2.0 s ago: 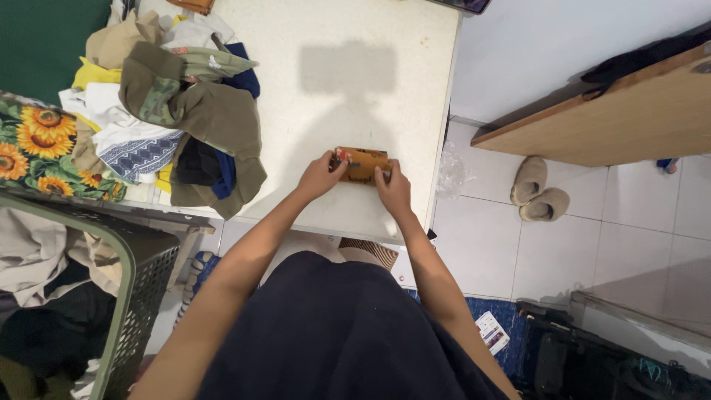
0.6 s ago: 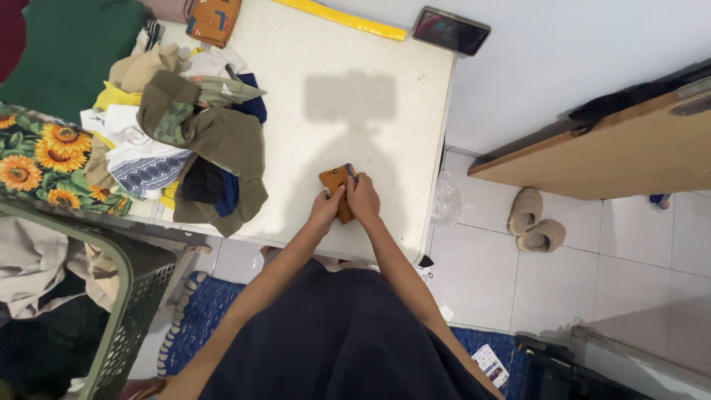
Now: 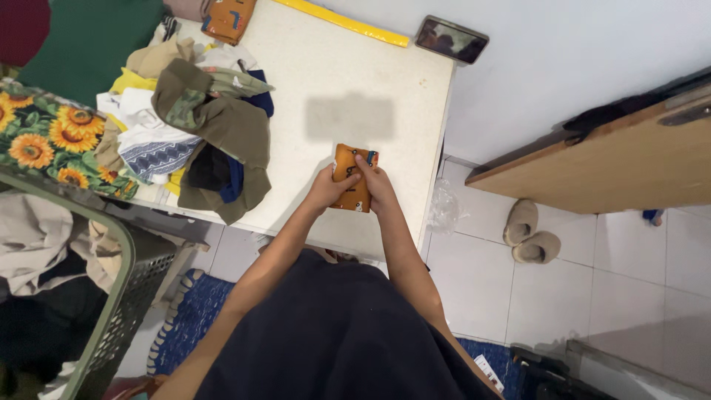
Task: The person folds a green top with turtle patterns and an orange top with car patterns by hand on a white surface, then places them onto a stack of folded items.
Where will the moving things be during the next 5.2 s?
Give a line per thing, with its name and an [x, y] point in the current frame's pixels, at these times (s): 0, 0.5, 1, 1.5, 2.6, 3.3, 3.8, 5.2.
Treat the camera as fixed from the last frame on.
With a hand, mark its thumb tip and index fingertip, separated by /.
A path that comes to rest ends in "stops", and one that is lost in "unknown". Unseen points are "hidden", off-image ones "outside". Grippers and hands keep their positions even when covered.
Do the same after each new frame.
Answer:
orange patterned top: [353, 178] [368, 163] [387, 159] [310, 161] [294, 83] outside outside [244, 21]
olive green sweatshirt: [226, 126] [226, 126] [226, 126] [226, 126] [226, 126] [226, 126] [226, 126] [233, 111]
left hand: [358, 176]/[353, 172] [362, 188]/[364, 187] [352, 165]/[356, 171] [306, 142]/[305, 142] [170, 76]/[151, 61] [178, 85]/[162, 66] [174, 81]/[160, 62] [177, 71]/[158, 51]
right hand: [360, 156]/[353, 163] [394, 146]/[377, 148] [418, 138]/[392, 149] [320, 147]/[321, 152] [299, 78]/[295, 84] [275, 1]/[278, 0] outside [231, 131]/[243, 85]

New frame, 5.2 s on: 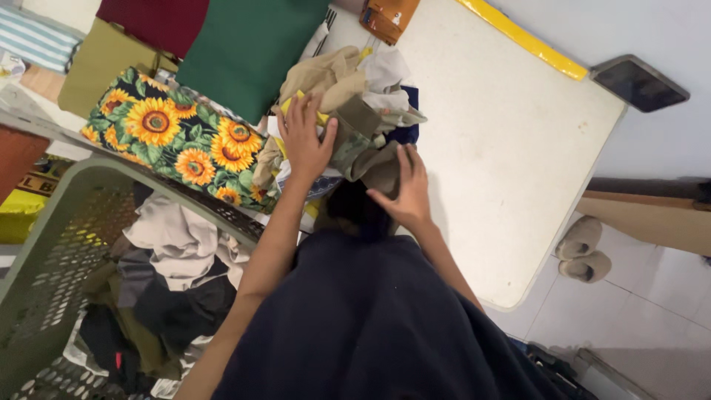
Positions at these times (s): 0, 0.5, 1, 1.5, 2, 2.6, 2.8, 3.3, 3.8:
olive green sweatshirt: [372, 161] [370, 160] [434, 218] [523, 282] [574, 296] [610, 311] [640, 324] [622, 318] [539, 298]
navy blue garment: [407, 122] [407, 122] [392, 181] [414, 210] [430, 206] [420, 201] [399, 194] [453, 264] [453, 264]
black garment: [353, 206] [353, 206] [353, 206] [353, 206] [353, 206] [353, 206] [407, 211] [447, 237] [462, 272]
left hand: [334, 122]/[317, 95] [396, 228]/[383, 197] [391, 257]/[390, 228] [403, 277]/[428, 239] [429, 257]/[438, 228] [408, 233]/[394, 208] [368, 217]/[359, 198] [457, 253]/[421, 242] [555, 313]/[552, 291]
right hand: [374, 189]/[401, 148] [410, 178]/[397, 171] [493, 227]/[477, 202] [622, 310]/[590, 267] [705, 338]/[681, 294] outside outside outside [600, 316]/[604, 302]

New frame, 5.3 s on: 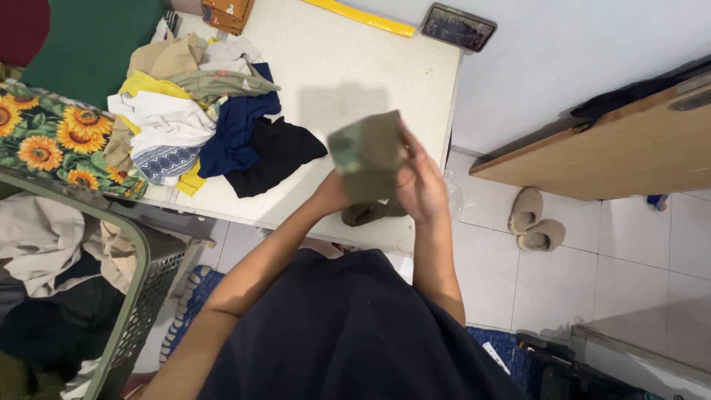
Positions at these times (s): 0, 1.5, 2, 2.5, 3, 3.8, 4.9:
olive green sweatshirt: [369, 161] [324, 141] [359, 168] [378, 167] [379, 176] [352, 172] [389, 162]
left hand: [371, 185]/[375, 165] [314, 158]/[314, 150] [261, 184]/[268, 172] [307, 151]/[310, 143] [334, 150]/[334, 159] [287, 128]/[296, 139] [308, 88]/[294, 107]
right hand: [421, 148]/[401, 125] [440, 157]/[435, 130] [446, 161]/[450, 150] [440, 164]/[442, 154] [445, 173]/[445, 161] [436, 199]/[448, 188] [533, 158]/[530, 146]

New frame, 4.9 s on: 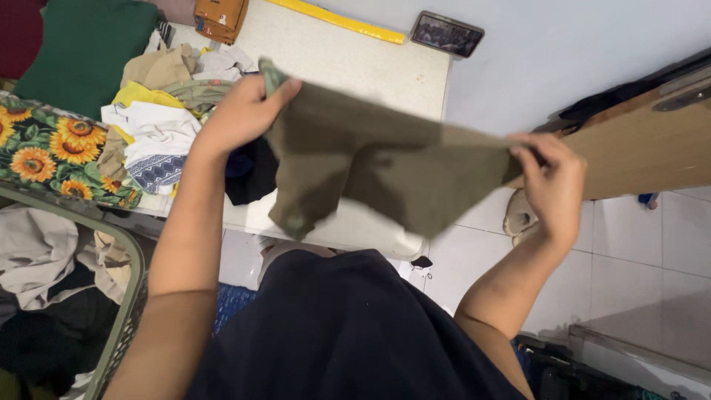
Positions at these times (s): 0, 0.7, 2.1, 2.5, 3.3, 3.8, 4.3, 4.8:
olive green sweatshirt: [378, 156] [363, 148] [358, 148] [358, 149] [362, 150] [362, 150] [362, 150] [358, 157]
left hand: [297, 83]/[284, 103] [312, 171]/[313, 171] [305, 177]/[287, 181] [298, 169]/[279, 164] [318, 203]/[297, 179] [301, 193]/[298, 182] [308, 186]/[305, 190] [298, 225]/[285, 231]
right hand: [519, 148]/[515, 137] [423, 201]/[420, 194] [417, 208]/[415, 199] [418, 209]/[416, 200] [420, 208]/[418, 199] [421, 210]/[418, 201] [422, 208]/[419, 201] [421, 214]/[419, 206]

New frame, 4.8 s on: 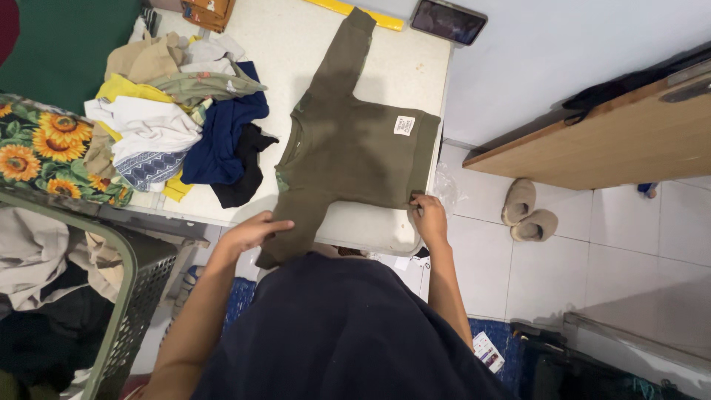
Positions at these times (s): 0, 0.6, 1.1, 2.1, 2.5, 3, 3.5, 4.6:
left hand: [290, 223]/[277, 230] [279, 164]/[289, 165] [295, 143]/[282, 137] [319, 171]/[315, 145] [326, 183]/[322, 151] [293, 179]/[290, 148] [283, 173]/[289, 148] [290, 175]/[289, 149]
right hand: [416, 211]/[414, 203] [417, 202]/[418, 195] [412, 167]/[418, 169] [378, 167]/[393, 148] [343, 174]/[351, 150] [376, 177]/[390, 155] [345, 116]/[336, 89] [331, 97]/[323, 90]

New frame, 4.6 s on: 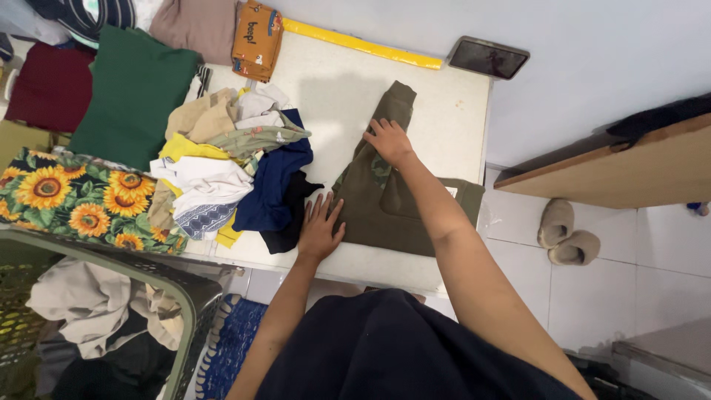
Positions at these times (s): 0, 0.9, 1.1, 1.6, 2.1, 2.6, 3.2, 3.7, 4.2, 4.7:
left hand: [343, 225]/[341, 199] [330, 227]/[328, 216] [332, 227]/[331, 213] [339, 232]/[357, 216] [347, 238]/[355, 216] [362, 241]/[371, 214] [369, 235]/[376, 210] [365, 231]/[370, 203] [358, 215]/[355, 188] [358, 205]/[352, 187]
right hand: [377, 142]/[367, 135] [437, 219]/[429, 205] [440, 224]/[425, 198] [444, 240]/[422, 217] [441, 246]/[419, 223] [437, 245]/[421, 219] [387, 219]/[389, 195] [411, 218]/[413, 196] stops

